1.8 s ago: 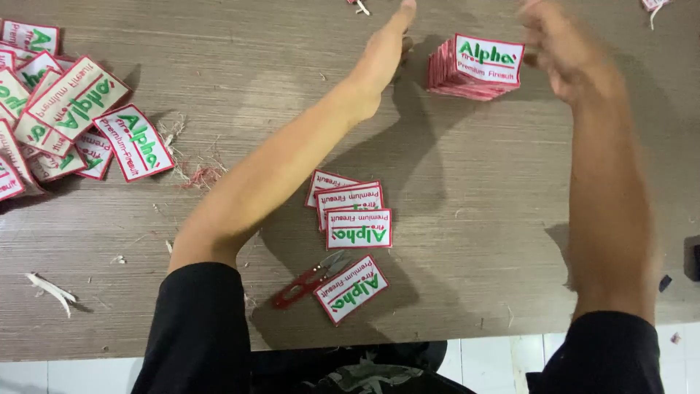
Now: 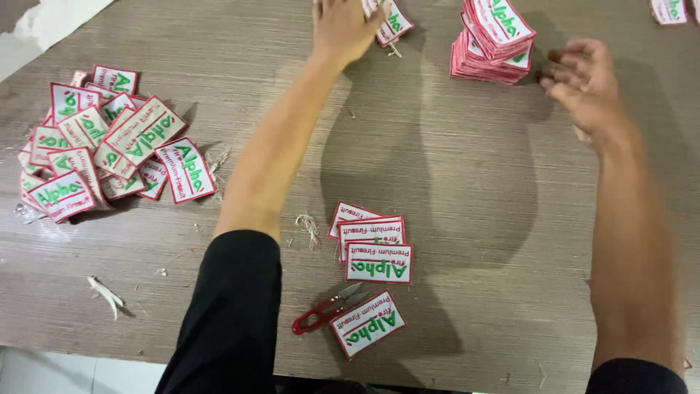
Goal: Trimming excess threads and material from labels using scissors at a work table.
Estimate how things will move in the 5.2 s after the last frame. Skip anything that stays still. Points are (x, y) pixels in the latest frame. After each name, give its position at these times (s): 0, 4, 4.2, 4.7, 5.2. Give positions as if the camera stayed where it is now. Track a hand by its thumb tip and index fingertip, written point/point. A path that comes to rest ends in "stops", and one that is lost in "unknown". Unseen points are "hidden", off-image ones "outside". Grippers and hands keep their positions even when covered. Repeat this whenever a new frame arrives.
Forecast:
red-handled thread snips: (330, 309) hidden hidden (483, 173) (485, 183)
red-bordered Alpha label: (388, 22) (378, 165) (381, 167) (389, 151) (388, 151)
left hand: (389, 6)/outside (345, 156)/(336, 165) (372, 160)/(363, 160) (369, 152)/(383, 152) (367, 150)/(381, 151)
right hand: (550, 90)/(568, 47) (498, 191)/(515, 184) (510, 171)/(521, 161) (463, 179)/(485, 166) (463, 187)/(462, 178)

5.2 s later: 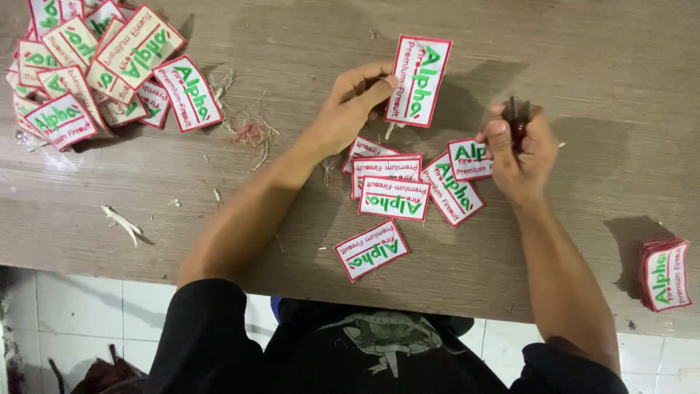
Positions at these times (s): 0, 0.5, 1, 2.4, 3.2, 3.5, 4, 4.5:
red-handled thread snips: (516, 123) (517, 129) (506, 122) (495, 112) (489, 116) stops
red-bordered Alpha label: (418, 81) (429, 85) (459, 97) (440, 110) (426, 127) (427, 130) stops
left hand: (395, 80)/(409, 81) (405, 101)/(413, 87) (430, 111)/(436, 112) (433, 99)/(442, 87) (428, 114)/(437, 84) (430, 119)/(440, 88) (428, 122)/(439, 91) (433, 121)/(448, 88)
right hand: (498, 124)/(497, 114) (486, 123)/(481, 123) (479, 120)/(479, 119) (502, 95)/(504, 90) (471, 115)/(493, 113) (462, 114)/(485, 110) (471, 114)/(490, 113) (471, 109)/(488, 112)

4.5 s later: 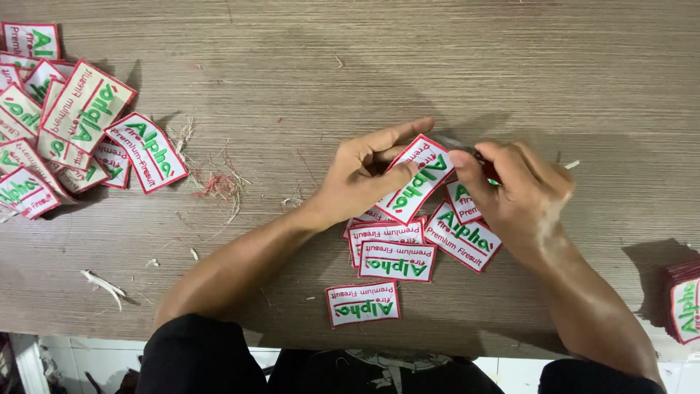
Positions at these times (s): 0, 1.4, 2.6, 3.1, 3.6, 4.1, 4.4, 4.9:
red-handled thread snips: (475, 156) (467, 154) (482, 153) (470, 159) (479, 170) (471, 166) (478, 155) (439, 184)
red-bordered Alpha label: (415, 178) (389, 132) (395, 138) (402, 140) (403, 153) (420, 157) (427, 148) (432, 128)
left hand: (415, 167)/(430, 124) (406, 143)/(406, 143) (410, 150)/(404, 160) (397, 157)/(402, 159) (403, 169)/(405, 176) (368, 116)/(384, 107) (406, 154)/(403, 126) (406, 149)/(411, 128)
right hand: (457, 152)/(479, 151) (447, 153)/(469, 145) (455, 154)/(483, 136) (444, 158)/(473, 145) (448, 162)/(476, 151) (446, 158)/(453, 168) (454, 149)/(460, 146) (445, 161)/(440, 150)

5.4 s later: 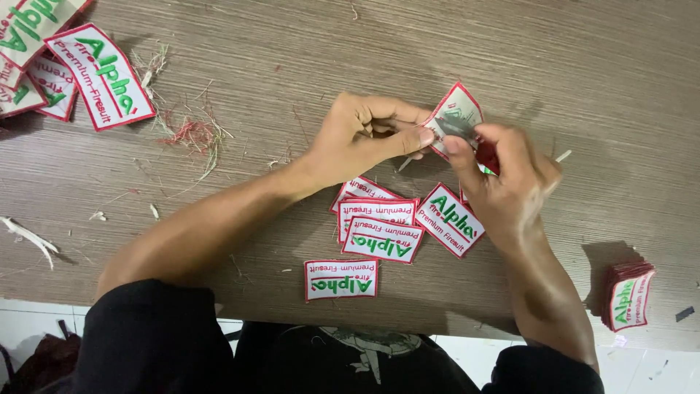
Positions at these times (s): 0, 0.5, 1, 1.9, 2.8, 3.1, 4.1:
red-handled thread snips: (472, 140) (512, 144) (513, 139) (490, 133) (475, 147) (466, 149) (515, 128)
red-bordered Alpha label: (455, 123) (461, 134) (466, 125) (436, 134) (432, 127) (431, 132) (438, 127)
left hand: (428, 138)/(437, 118) (428, 144)/(436, 124) (418, 119)/(425, 65) (430, 123)/(448, 106) (426, 107)/(438, 95) (430, 110)/(441, 98) (388, 68)/(393, 30)
right hand: (451, 134)/(481, 131) (456, 134)/(498, 115) (487, 117)/(484, 154) (474, 132)/(501, 122) (453, 146)/(481, 137) (446, 147)/(472, 138) (475, 129)/(481, 133)

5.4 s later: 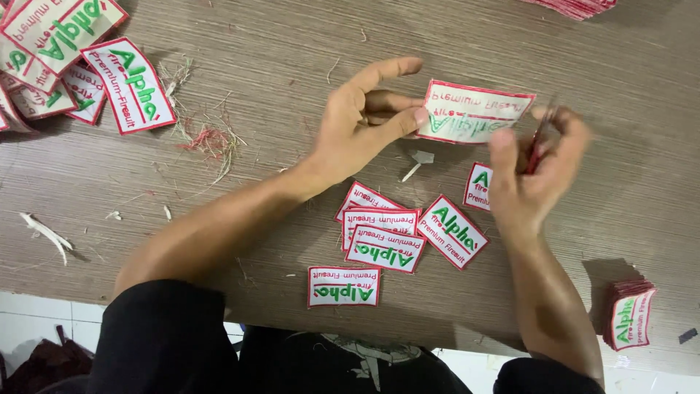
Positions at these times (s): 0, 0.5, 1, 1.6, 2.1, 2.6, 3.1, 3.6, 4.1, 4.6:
red-handled thread snips: (539, 140) (464, 152) (487, 155) (510, 172) (547, 143) (510, 148) (478, 153) (475, 152) (475, 154) (468, 151)
red-bordered Alpha label: (475, 113) (447, 140) (445, 152) (447, 144) (479, 135) (443, 154) (435, 163) (438, 165) (440, 167) (441, 170)
left hand: (423, 117)/(418, 67) (415, 130)/(430, 83) (416, 135)/(430, 79) (362, 56)/(385, 101) (428, 133)/(435, 122) (432, 140)/(436, 136) (425, 146)/(430, 145) (431, 150)/(426, 160) (432, 154)/(431, 161) (430, 154)/(434, 154)
right hand: (508, 133)/(520, 132) (449, 152)/(476, 148) (459, 155)/(483, 144) (470, 151)/(479, 155) (507, 134)/(525, 122) (502, 143)/(489, 144) (470, 146)/(470, 160) (469, 155)/(473, 155) (468, 153)/(473, 160) (466, 153)/(469, 152)

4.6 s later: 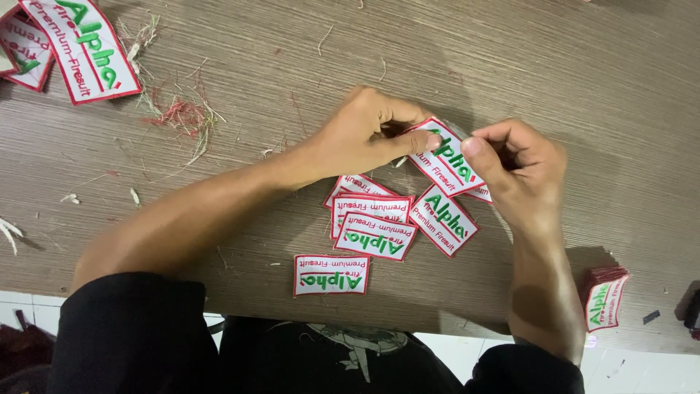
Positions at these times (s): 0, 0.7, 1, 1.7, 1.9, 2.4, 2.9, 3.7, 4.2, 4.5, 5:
red-handled thread snips: (470, 138) (466, 140) (466, 138) (467, 143) (465, 141) (467, 139) (467, 134) (488, 136) (503, 138) (523, 127) (584, 112)
red-bordered Alpha label: (445, 158) (441, 161) (442, 162) (442, 167) (440, 167) (439, 170) (443, 170) (452, 140) (454, 148) (458, 113) (467, 124)
left hand: (435, 141)/(439, 140) (433, 143)/(427, 149) (433, 144)/(432, 148) (431, 148)/(426, 152) (431, 147)/(431, 148) (433, 148)/(438, 146) (435, 150)/(432, 152) (441, 127)/(448, 114) (441, 132)/(446, 118) (435, 110)/(434, 98) (445, 128)/(441, 128)
right hand: (468, 139)/(471, 138) (465, 141)/(468, 138) (465, 141)/(468, 137) (462, 139)/(468, 139) (459, 141)/(464, 139) (455, 142)/(464, 138) (470, 134)/(473, 132) (490, 126)/(486, 124) (469, 144)/(483, 113) (486, 126)/(506, 114) (540, 99)/(527, 105)

